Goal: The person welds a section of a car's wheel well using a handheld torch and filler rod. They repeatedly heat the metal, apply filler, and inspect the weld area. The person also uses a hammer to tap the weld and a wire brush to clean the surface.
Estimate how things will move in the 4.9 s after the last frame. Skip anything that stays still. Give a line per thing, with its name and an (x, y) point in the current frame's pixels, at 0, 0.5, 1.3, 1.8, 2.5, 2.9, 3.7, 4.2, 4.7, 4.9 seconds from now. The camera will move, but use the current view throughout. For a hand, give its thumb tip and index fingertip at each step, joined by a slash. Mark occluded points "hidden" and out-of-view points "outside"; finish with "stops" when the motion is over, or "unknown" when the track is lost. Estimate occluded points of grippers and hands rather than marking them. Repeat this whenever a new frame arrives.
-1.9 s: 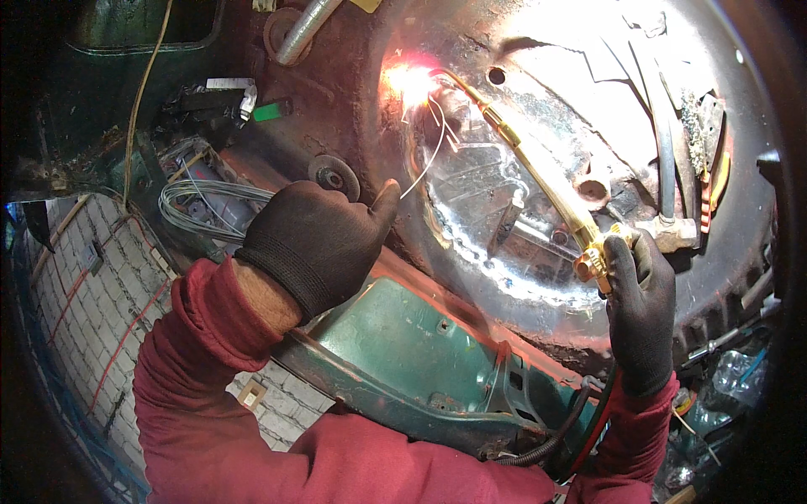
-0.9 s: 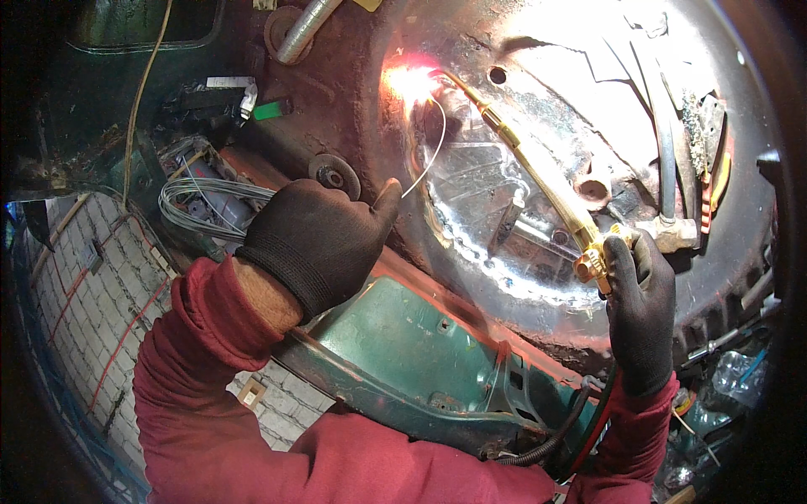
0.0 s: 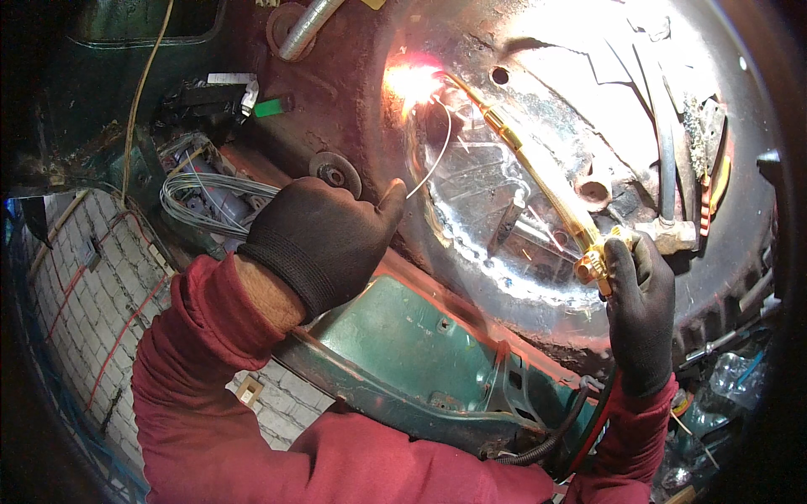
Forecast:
coil of silver filler wire: (218, 203) (217, 202) (216, 201) (217, 200) (217, 200) (217, 200) (215, 200) (208, 218) stops
left hand: (367, 231)/(391, 183) (366, 230)/(389, 182) (366, 227)/(384, 183) (368, 232)/(394, 182) (367, 233)/(392, 182) (370, 231)/(393, 184) (366, 233)/(393, 183) (357, 236)/(375, 189) stops

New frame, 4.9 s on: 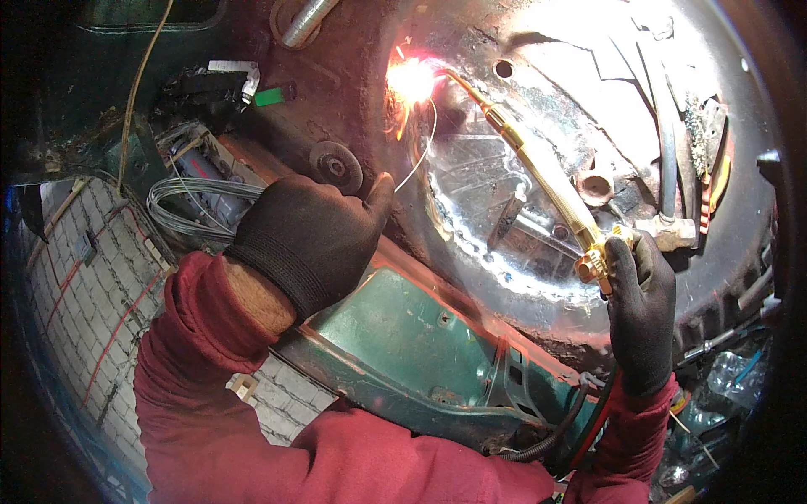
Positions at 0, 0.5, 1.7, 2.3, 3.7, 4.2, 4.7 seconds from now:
brass welding torch: (559, 189) (561, 189) (579, 196) (653, 237) (568, 465) (567, 448) (676, 388)
coil of silver filler wire: (204, 208) (204, 206) (204, 209) (176, 378) (459, 486) (452, 479) (404, 494)
left hand: (357, 227)/(376, 177) (359, 225)/(377, 174) (364, 231)/(386, 181) (345, 410)/(334, 369) outside outside (399, 480)/(374, 491)
right hand: (614, 241)/(610, 262) (617, 240)/(613, 265) (650, 252)/(630, 270) (699, 386)/(672, 372) (580, 484)/(595, 482) (581, 475)/(595, 474) (622, 457)/(661, 454)

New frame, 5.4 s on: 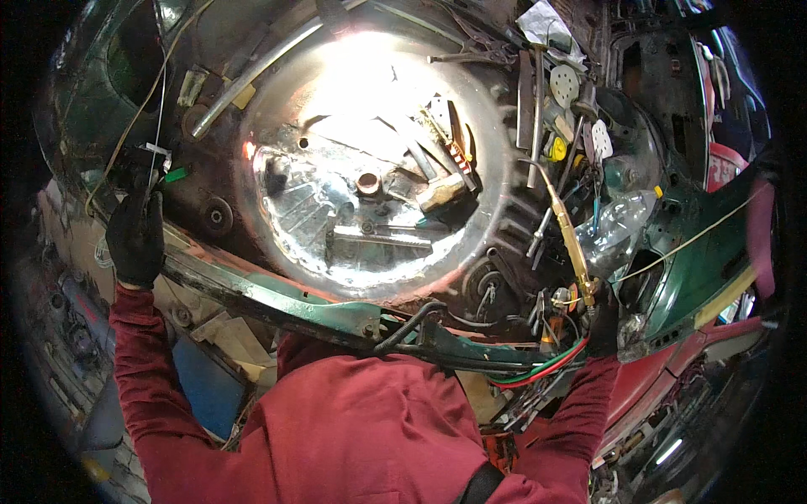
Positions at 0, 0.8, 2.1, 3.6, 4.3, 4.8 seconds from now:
brass welding torch: (567, 236) (537, 228) stops
coil of silver filler wire: (111, 242) (103, 253) stops
wire brush with red and white handle: (448, 142) (444, 146) (297, 218) (296, 214) (322, 146) (305, 154)
right hand: (597, 282)/(583, 283) (451, 159)/(457, 147) (289, 223)/(291, 228) (296, 222)/(315, 238) (312, 164)/(322, 178) (300, 181)/(311, 193)

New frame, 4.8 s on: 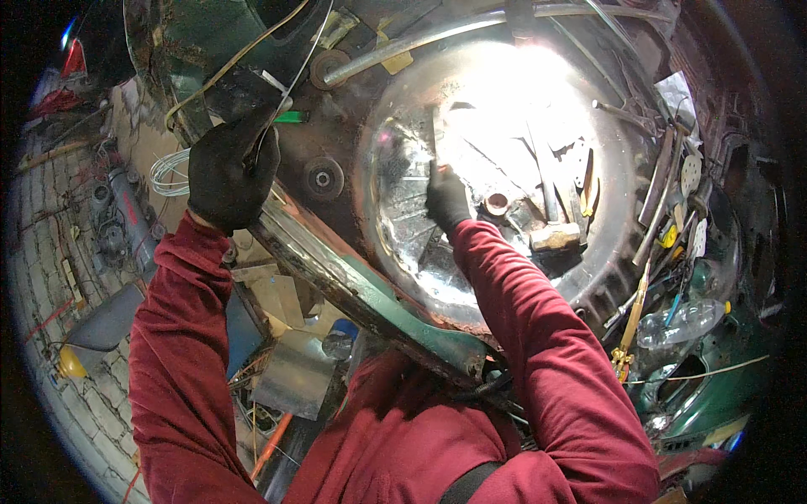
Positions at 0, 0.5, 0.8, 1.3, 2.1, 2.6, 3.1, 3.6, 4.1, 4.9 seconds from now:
wire brush with red and white handle: (438, 145) (545, 156) (566, 174) stops
small hammer with metal handle: (473, 254) (473, 254) (473, 254) (459, 249) (399, 177) (401, 177) (400, 178) (408, 172) (412, 168) (407, 186)
left hand: (271, 130)/(286, 96) (262, 132)/(270, 102) (262, 133)/(272, 102) (267, 128)/(280, 95) (274, 128)/(286, 89) (273, 131)/(276, 91) (269, 132)/(273, 91) (271, 131)/(284, 92) (278, 134)/(289, 93) (258, 131)/(277, 98)
right hand: (427, 172)/(431, 187) (529, 192)/(544, 177) (477, 267)/(482, 253) (477, 274)/(481, 257) (408, 201)/(416, 205) (404, 203)/(412, 201) (404, 200)/(413, 203) (404, 196)/(413, 197) (404, 193)/(413, 196) (399, 206)/(410, 209)

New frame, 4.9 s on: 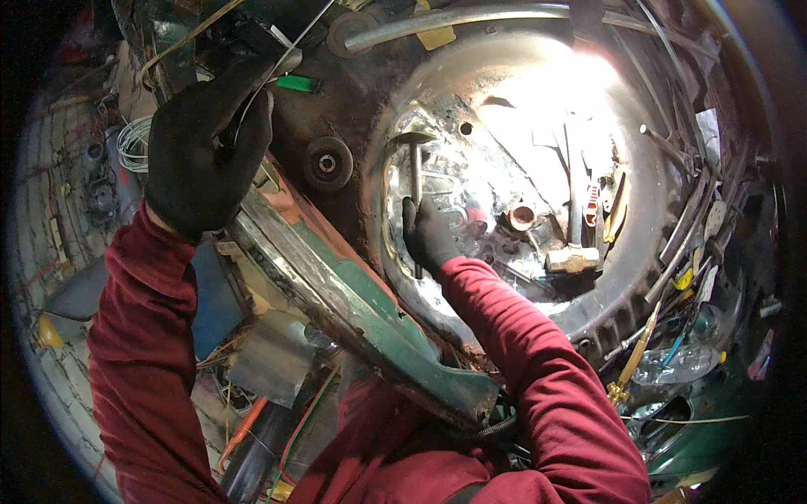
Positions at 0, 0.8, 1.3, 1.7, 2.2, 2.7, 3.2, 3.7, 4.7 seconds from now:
brass welding torch: (637, 353) (637, 353) (637, 353) (625, 351) (621, 343) (614, 345) (625, 374) (652, 394) (587, 364)
coil of silver filler wire: (139, 144) (128, 151) (136, 131) (442, 205) (497, 230) (521, 252) stops
small hammer with metal handle: (416, 183) (436, 244) (476, 263) stops
green lighter: (298, 83) (298, 83) (298, 83) (298, 83) (298, 83) (298, 83) (298, 83) (298, 83) (418, 128)
left hand: (243, 102)/(273, 60) (253, 101)/(276, 60) (276, 121)/(296, 85) (525, 227)/(530, 186) (551, 260)/(552, 212) (328, 81)/(321, 71) (276, 76)/(268, 72) (278, 59)/(277, 58) (416, 109)/(405, 96)
right hand: (404, 204)/(415, 208) (445, 267)/(455, 259) (617, 346)/(630, 326) (607, 396)/(624, 389) (599, 388)/(621, 384) (602, 381)/(622, 371) (598, 420)/(614, 410) (584, 444)/(600, 431) (567, 474)/(578, 452)

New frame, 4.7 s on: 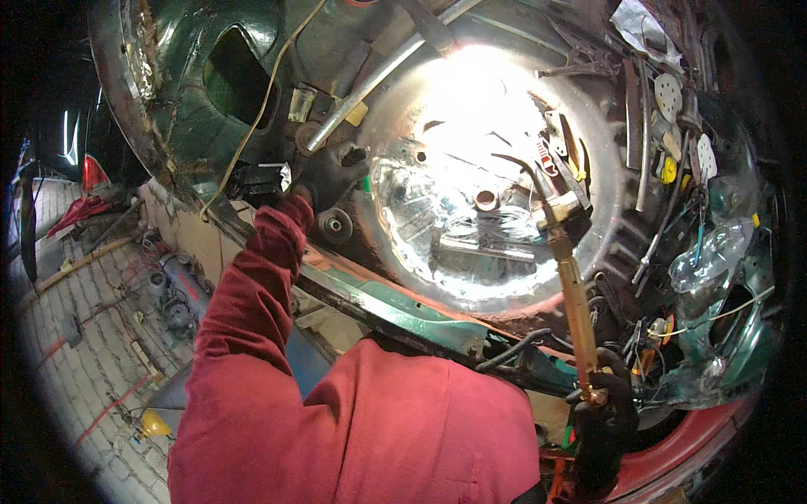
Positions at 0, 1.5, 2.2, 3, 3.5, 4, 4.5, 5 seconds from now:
brass welding torch: (572, 290) (508, 345) (569, 277) (585, 253) (568, 251) (565, 246) stops
green lighter: (367, 183) hidden (555, 294) hidden hidden hidden hidden hidden
left hand: (367, 169)/(362, 162) (402, 218)/(409, 217) (574, 317)/(567, 309) (568, 344)/(579, 305) (563, 366)/(601, 333) (569, 356)/(610, 325) (563, 353)/(610, 319) (561, 355)/(611, 319)
right hand: (585, 397)/(593, 373) (531, 457)/(539, 414) (564, 393)/(592, 366) (612, 352)/(598, 348) (612, 340)/(600, 339) (612, 335)/(597, 332) (609, 339)/(598, 329) (611, 330)/(590, 330)

